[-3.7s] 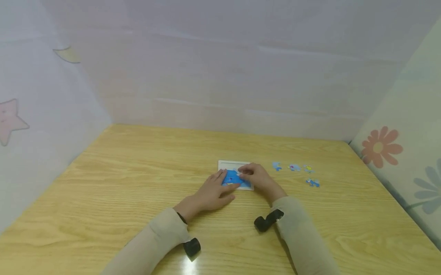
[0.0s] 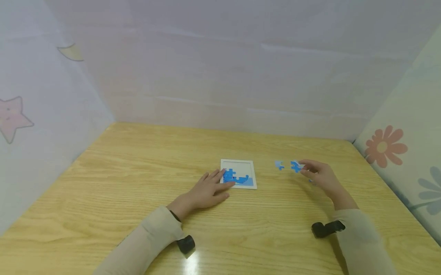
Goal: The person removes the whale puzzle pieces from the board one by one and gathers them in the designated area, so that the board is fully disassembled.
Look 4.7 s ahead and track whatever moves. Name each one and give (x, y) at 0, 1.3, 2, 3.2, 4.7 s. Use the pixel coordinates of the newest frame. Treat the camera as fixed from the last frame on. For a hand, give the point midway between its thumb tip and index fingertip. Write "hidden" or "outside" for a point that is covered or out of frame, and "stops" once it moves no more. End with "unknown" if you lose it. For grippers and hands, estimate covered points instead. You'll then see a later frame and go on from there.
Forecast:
blue cross-shaped whale body puzzle piece: (296, 167) (302, 178) stops
right hand: (293, 166) (300, 178) (299, 177) (303, 168) (232, 165)

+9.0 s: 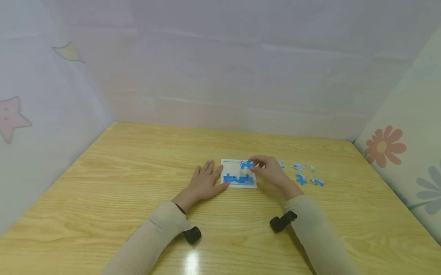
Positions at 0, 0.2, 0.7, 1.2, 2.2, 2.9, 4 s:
blue puzzle piece with whale head: (247, 165) (256, 165) (280, 166) (285, 174) (284, 178) stops
right hand: (243, 164) (252, 164) (276, 166) (282, 174) (281, 178) (281, 173) unknown

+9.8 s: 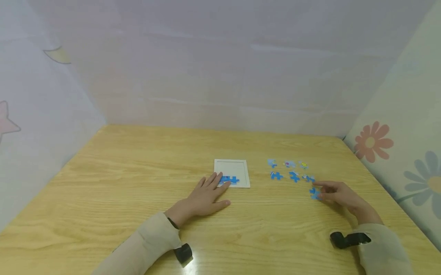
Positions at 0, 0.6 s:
right hand: (310, 189) (300, 176)

